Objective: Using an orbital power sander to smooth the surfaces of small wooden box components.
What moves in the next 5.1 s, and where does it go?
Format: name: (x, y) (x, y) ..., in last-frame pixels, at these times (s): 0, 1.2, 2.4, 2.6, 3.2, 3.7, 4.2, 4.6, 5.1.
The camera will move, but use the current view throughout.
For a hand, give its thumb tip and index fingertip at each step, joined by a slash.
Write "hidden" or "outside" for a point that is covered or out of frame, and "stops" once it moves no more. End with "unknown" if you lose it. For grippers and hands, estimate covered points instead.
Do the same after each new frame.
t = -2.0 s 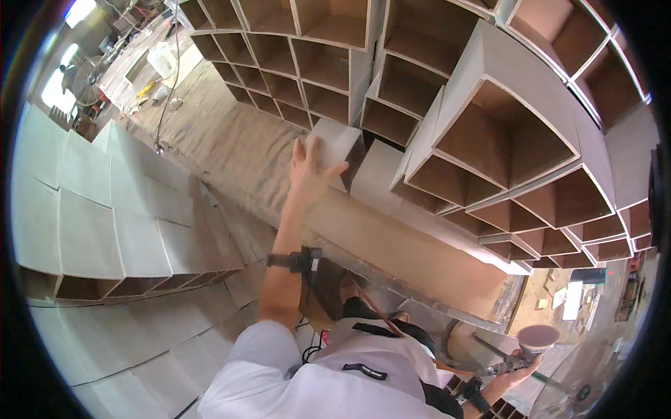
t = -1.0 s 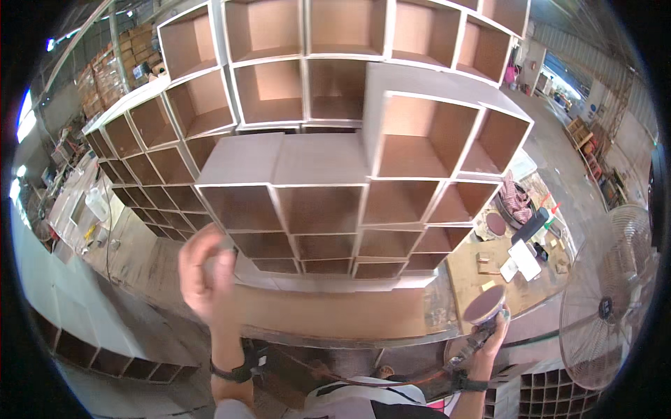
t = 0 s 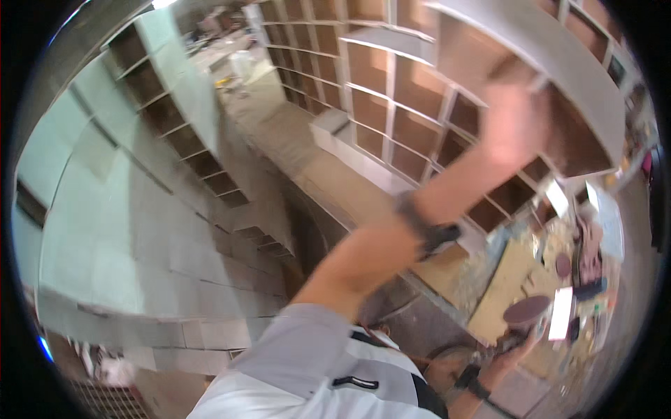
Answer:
orbital power sander: (524, 318) (394, 232) (450, 249) (435, 261) (452, 267) (471, 313) (474, 307) (479, 288) (450, 236)
small white wooden box: (480, 58) (393, 231) (396, 239) (395, 240) (393, 235) (376, 222) (372, 206) (375, 214) (388, 231)
small white wooden box: (579, 120) (437, 271) (426, 275) (424, 274) (424, 270) (411, 259) (408, 248) (409, 248) (416, 266)
left hand: (533, 98)/(530, 104) (416, 271)/(416, 258) (407, 272)/(413, 256) (404, 273)/(410, 261) (404, 270)/(408, 257) (387, 259)/(391, 252) (379, 234)/(388, 232) (361, 249)/(362, 249) (391, 251)/(395, 249)
right hand: (538, 325)/(542, 312) (398, 241)/(406, 211) (436, 263)/(448, 238) (432, 273)/(443, 249) (449, 274)/(464, 254) (468, 319)/(491, 312) (469, 311)/(495, 303) (473, 293)/(501, 278) (451, 246)/(471, 212)

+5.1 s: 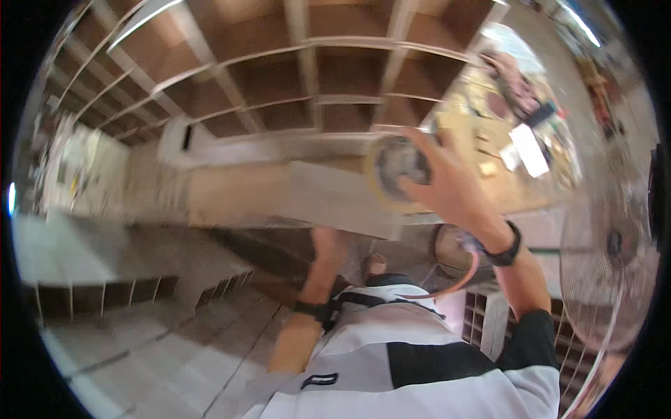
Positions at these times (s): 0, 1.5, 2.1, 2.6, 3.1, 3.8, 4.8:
orbital power sander: (398, 171) (364, 226) (365, 228) (428, 175) (480, 223) (485, 215) (499, 213)
small white wooden box: (369, 207) (370, 205) (381, 201) (382, 210) (397, 189) (395, 183) (395, 183)
left hand: (334, 212)/(335, 205) (358, 223)/(348, 205) (340, 219)/(335, 209) (336, 216)/(331, 206) (356, 223)/(347, 210) (319, 222)/(318, 215) (393, 218)/(371, 214)
right hand: (406, 180)/(405, 130) (376, 238)/(358, 206) (371, 229)/(361, 207) (433, 181)/(433, 155) (480, 227)/(494, 210) (495, 216)/(498, 200) (518, 213)/(515, 199)

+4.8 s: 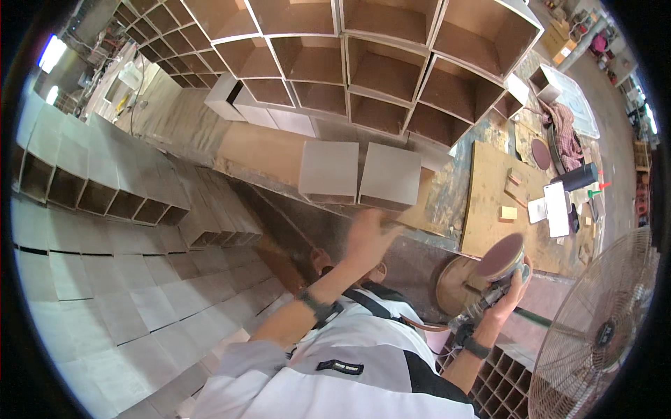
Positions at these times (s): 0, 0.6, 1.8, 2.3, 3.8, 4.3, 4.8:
orbital power sander: (504, 263) (469, 205) (362, 200) (400, 209) (482, 248) (480, 248) (399, 218)
small white wooden box: (329, 172) (357, 181) (353, 175) (359, 183) (353, 180) (352, 180) (361, 183)
small white wooden box: (390, 177) (405, 199) (424, 197) (415, 193) (417, 213) (414, 211) (409, 201)
left hand: (399, 228)/(381, 216) (382, 220)/(380, 205) (394, 217)/(391, 199) (389, 219)/(389, 200) (373, 218)/(377, 205) (371, 215)/(377, 203) (384, 220)/(385, 202)
right hand: (521, 270)/(526, 256) (474, 215)/(490, 182) (362, 208)/(364, 187) (399, 221)/(404, 193) (483, 250)/(503, 230) (483, 254)/(502, 235) (412, 226)/(405, 197)

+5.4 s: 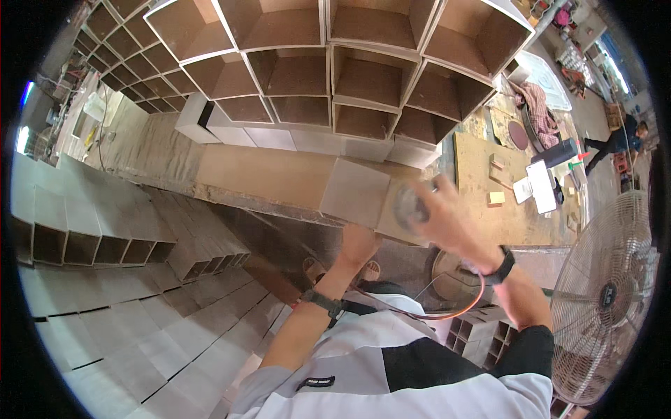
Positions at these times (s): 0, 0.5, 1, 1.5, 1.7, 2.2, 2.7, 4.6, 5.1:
orbital power sander: (413, 206) (484, 202) (482, 223) (464, 207) (445, 200) (415, 187) (419, 191) (328, 190) (369, 230)
small white wooden box: (354, 193) (350, 192) (320, 174) (321, 178) (325, 171) (332, 170) (335, 176) (331, 183) (341, 190)
small white wooden box: (405, 212) (405, 211) (380, 196) (377, 193) (381, 193) (384, 187) (385, 201) (392, 217) (398, 211)
left hand: (381, 227)/(379, 207) (377, 227)/(379, 211) (345, 197)/(354, 186) (346, 218)/(334, 206) (357, 206)/(349, 191) (361, 205)/(355, 194) (358, 212)/(361, 195) (363, 224)/(363, 205) (371, 230)/(368, 207)
right hand: (414, 214)/(409, 180) (487, 205)/(500, 180) (487, 231)/(502, 204) (466, 216)/(481, 181) (449, 209)/(460, 169) (422, 196)/(427, 154) (427, 200)/(432, 157) (338, 200)/(326, 166) (382, 232)/(376, 200)

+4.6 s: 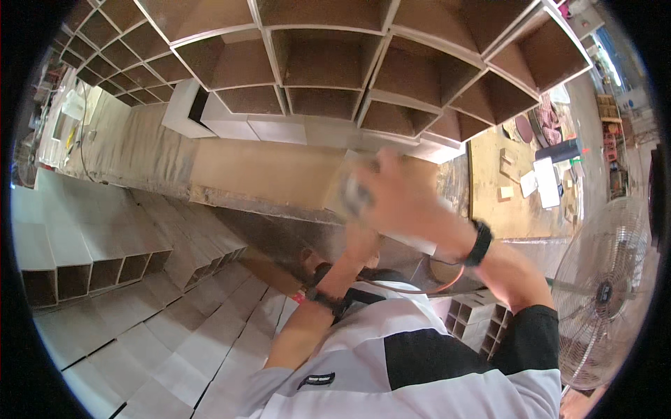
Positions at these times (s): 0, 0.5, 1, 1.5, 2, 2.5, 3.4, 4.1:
orbital power sander: (359, 194) (402, 236) (436, 230) (453, 209) (523, 191) (536, 214) (538, 189) (542, 193)
small white wooden box: (346, 178) (359, 186) (362, 187) (355, 184) (341, 186) (290, 210) (210, 248) (117, 162)
small white wooden box: (411, 215) (417, 209) (409, 213) (404, 211) (392, 209) (359, 211) (236, 231) (149, 131)
left hand: (381, 221)/(379, 201) (388, 227)/(386, 204) (392, 218)/(388, 197) (380, 218)/(377, 198) (369, 215)/(364, 200) (302, 228)/(326, 204) (254, 263)/(242, 246) (146, 158)/(141, 160)
right hand: (370, 204)/(357, 167) (415, 237)/(410, 205) (440, 238)/(440, 212) (447, 229)/(449, 205) (525, 199)/(539, 177) (541, 229)/(537, 212) (534, 201)/(526, 189) (515, 159)/(503, 150)

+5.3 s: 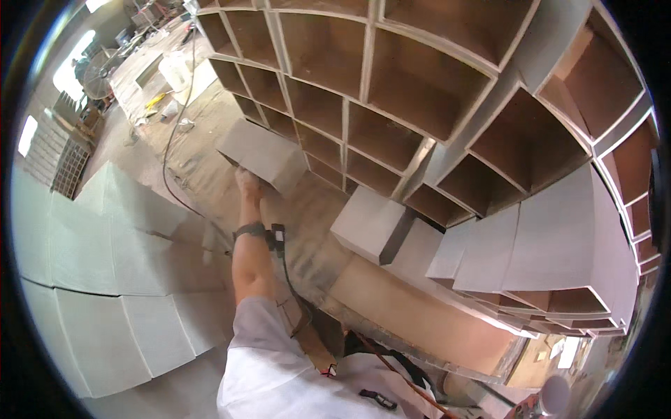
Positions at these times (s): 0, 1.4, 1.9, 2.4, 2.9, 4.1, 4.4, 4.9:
orbital power sander: (550, 399) (544, 370) (537, 375) (534, 385) (486, 360) (518, 371) (519, 377) (505, 385)
small white wooden box: (244, 145) (256, 154) stops
small white wooden box: (279, 162) (294, 182) stops
small white wooden box: (550, 257) (533, 216) (421, 388) (460, 343) (464, 344) (466, 347) stops
small white wooden box: (598, 267) (531, 188) (475, 349) (467, 338) (475, 344) (465, 351) stops
left hand: (249, 157)/(254, 153) (588, 259)/(578, 210) (443, 409)/(432, 391) (460, 364)/(471, 353) (469, 372)/(478, 358) stops
right hand: (551, 380)/(548, 370) (549, 379)/(540, 372) (546, 382)/(542, 374) (534, 391)/(552, 369) (480, 370)/(493, 349) (510, 379)/(524, 363) (513, 381)/(530, 363) (497, 394)/(511, 378)

